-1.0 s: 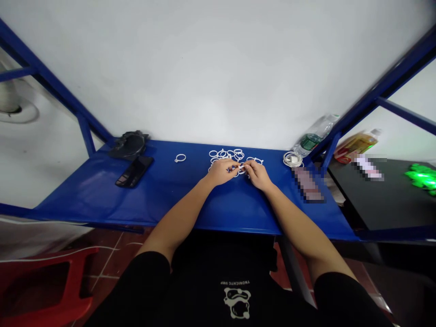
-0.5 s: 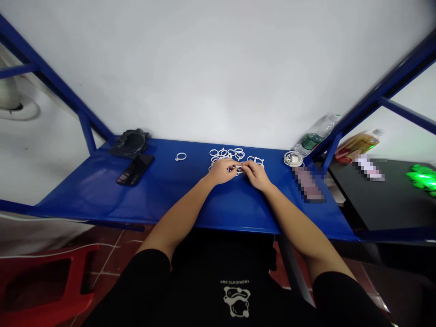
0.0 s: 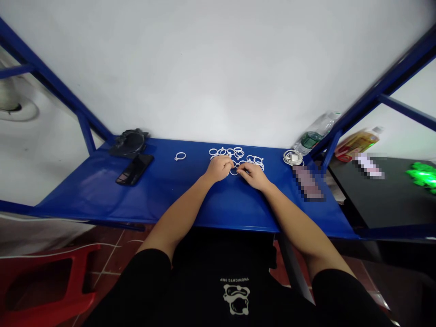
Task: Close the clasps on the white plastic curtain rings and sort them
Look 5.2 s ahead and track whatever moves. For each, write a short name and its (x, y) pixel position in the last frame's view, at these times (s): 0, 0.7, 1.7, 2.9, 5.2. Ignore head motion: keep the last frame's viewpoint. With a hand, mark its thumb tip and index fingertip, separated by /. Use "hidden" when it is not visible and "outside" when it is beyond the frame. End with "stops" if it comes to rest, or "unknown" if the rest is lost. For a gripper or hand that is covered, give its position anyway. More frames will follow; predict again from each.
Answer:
white plastic curtain ring: (234, 164) hidden (185, 156) stops
white plastic curtain ring: hidden (215, 161) (217, 159) (223, 153) (223, 158)
white plastic curtain ring: hidden (259, 161) (250, 164) (248, 161) (241, 160)
left hand: (228, 164)/(233, 168) (186, 148)/(187, 148) (220, 160)/(221, 157) (221, 153)/(224, 149) (226, 157)/(228, 157)
right hand: (237, 170)/(237, 173) (261, 159)/(262, 156) (246, 162)/(246, 160) (249, 160)/(247, 158) (241, 167)/(238, 155)

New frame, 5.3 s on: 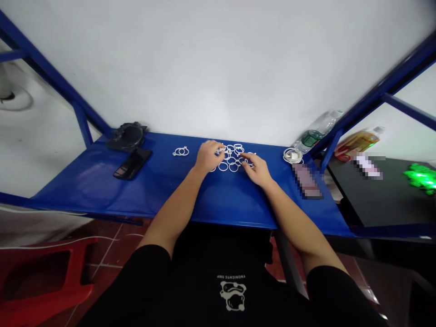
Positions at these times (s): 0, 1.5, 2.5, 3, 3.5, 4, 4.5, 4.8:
white plastic curtain ring: (221, 151) (194, 148) stops
white plastic curtain ring: hidden hidden (211, 149) (212, 149) (215, 148) (216, 148) (219, 146) (234, 162)
white plastic curtain ring: hidden (254, 161) (243, 164) (243, 163) (247, 160) (243, 161) stops
right hand: (242, 163)/(239, 153) (253, 161)/(250, 154) (247, 162)/(246, 159) (247, 162)/(242, 159) (254, 162)/(251, 161) (246, 164)/(241, 162) (241, 163)/(241, 158) (240, 164)/(241, 158)

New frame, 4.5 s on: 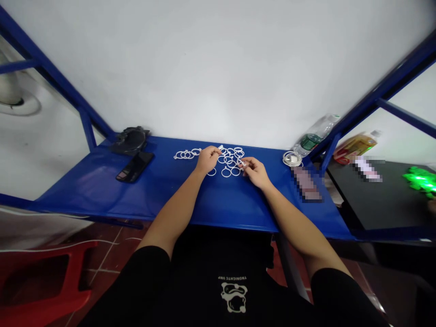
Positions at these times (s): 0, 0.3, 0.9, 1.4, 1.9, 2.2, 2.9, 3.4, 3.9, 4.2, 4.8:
white plastic curtain ring: (220, 149) (235, 166) hidden hidden hidden hidden hidden hidden hidden hidden hidden
white plastic curtain ring: (211, 172) (211, 172) (211, 172) (211, 172) (216, 165) (214, 155) (205, 144) (203, 145) (197, 158) stops
left hand: (216, 154)/(222, 155) (236, 167)/(240, 165) (190, 149)/(192, 146) (206, 154)/(205, 150) (214, 164)/(213, 162) (216, 153)/(216, 152) (204, 146)/(208, 142) (201, 146)/(207, 145) (199, 143)/(201, 145) (236, 167)/(237, 162) (227, 157)/(228, 158)
right hand: (242, 166)/(241, 162) (241, 168)/(241, 161) (239, 174)/(236, 167) (239, 173)/(236, 172) (251, 159)/(249, 160) (253, 158)/(254, 159) (254, 154)/(256, 153) (261, 152)/(261, 151) (262, 157)/(262, 157) (258, 160)/(260, 159) (248, 164)/(248, 156)

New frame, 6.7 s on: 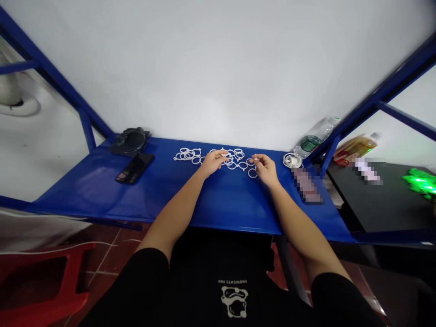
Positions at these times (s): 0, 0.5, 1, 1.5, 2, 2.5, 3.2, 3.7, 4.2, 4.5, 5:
white plastic curtain ring: (224, 155) (221, 155) (223, 155) (236, 166) (211, 168) (188, 169) stops
white plastic curtain ring: (253, 161) (255, 159) (249, 159) (243, 166) hidden hidden hidden hidden hidden hidden hidden
white plastic curtain ring: hidden hidden hidden hidden hidden hidden (230, 168) (230, 166) (227, 162) (223, 157) (224, 158)
white plastic curtain ring: hidden hidden hidden hidden hidden hidden (260, 164) (260, 161) (265, 160) (265, 156) (264, 161)
left hand: (225, 159)/(228, 155) (217, 154)/(222, 153) (222, 155)/(227, 154) (233, 166)/(240, 163) (200, 155)/(197, 155) (228, 163)/(229, 160) (231, 173)/(233, 166) (228, 164)/(234, 162) (226, 160)/(232, 153) (225, 156)/(225, 151) (229, 154)/(223, 154)
right hand: (253, 158)/(252, 157) (258, 160)/(256, 159) (253, 163)/(252, 159) (244, 169)/(241, 164) (254, 165)/(253, 161) (262, 164)/(260, 159) (259, 167)/(259, 168) (262, 163)/(256, 157) (261, 160)/(259, 156) (261, 159)/(262, 150) (259, 160)/(258, 158)

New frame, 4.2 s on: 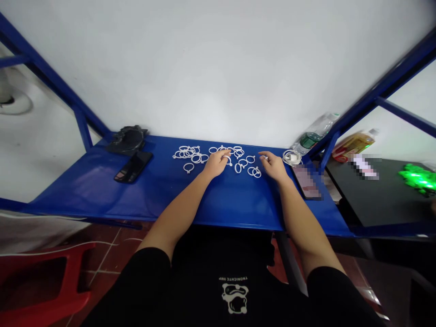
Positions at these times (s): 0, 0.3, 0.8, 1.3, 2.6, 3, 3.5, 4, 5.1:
white plastic curtain ring: (227, 160) (223, 155) (224, 155) (223, 152) (220, 153) (222, 153) (221, 153) (218, 151) (236, 161)
white plastic curtain ring: (264, 157) (265, 153) (264, 159) (265, 154) hidden (263, 152) (263, 154) (260, 153) (238, 165)
left hand: (226, 157)/(231, 151) (225, 153)/(225, 149) (229, 152)/(223, 151) (225, 150)/(225, 150) (217, 154)/(218, 153) (219, 153)/(223, 150) (218, 152)/(221, 152) (217, 150)/(218, 147) (240, 167)/(240, 155)

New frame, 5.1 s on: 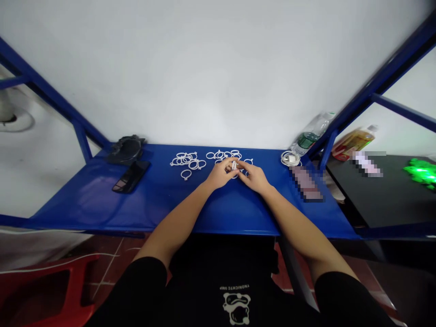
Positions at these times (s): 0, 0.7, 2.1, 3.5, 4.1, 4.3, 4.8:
white plastic curtain ring: (233, 165) hidden (193, 169) stops
white plastic curtain ring: (236, 169) (233, 174) (234, 175) (219, 156) (216, 156) (214, 157) (224, 163)
white plastic curtain ring: (255, 176) (255, 176) (259, 159) (242, 167) (244, 168) (244, 168) (223, 184)
left hand: (237, 171)/(237, 159) (203, 160)/(198, 160) (233, 174)/(235, 169) (217, 155)/(216, 152) (213, 155)/(216, 153) (212, 156)/(216, 155) (224, 167)/(230, 164)
right hand: (238, 172)/(234, 161) (255, 170)/(252, 164) (258, 156)/(257, 155) (248, 172)/(240, 171) (248, 171)/(240, 174) (249, 171)/(241, 172) (236, 180)/(227, 168)

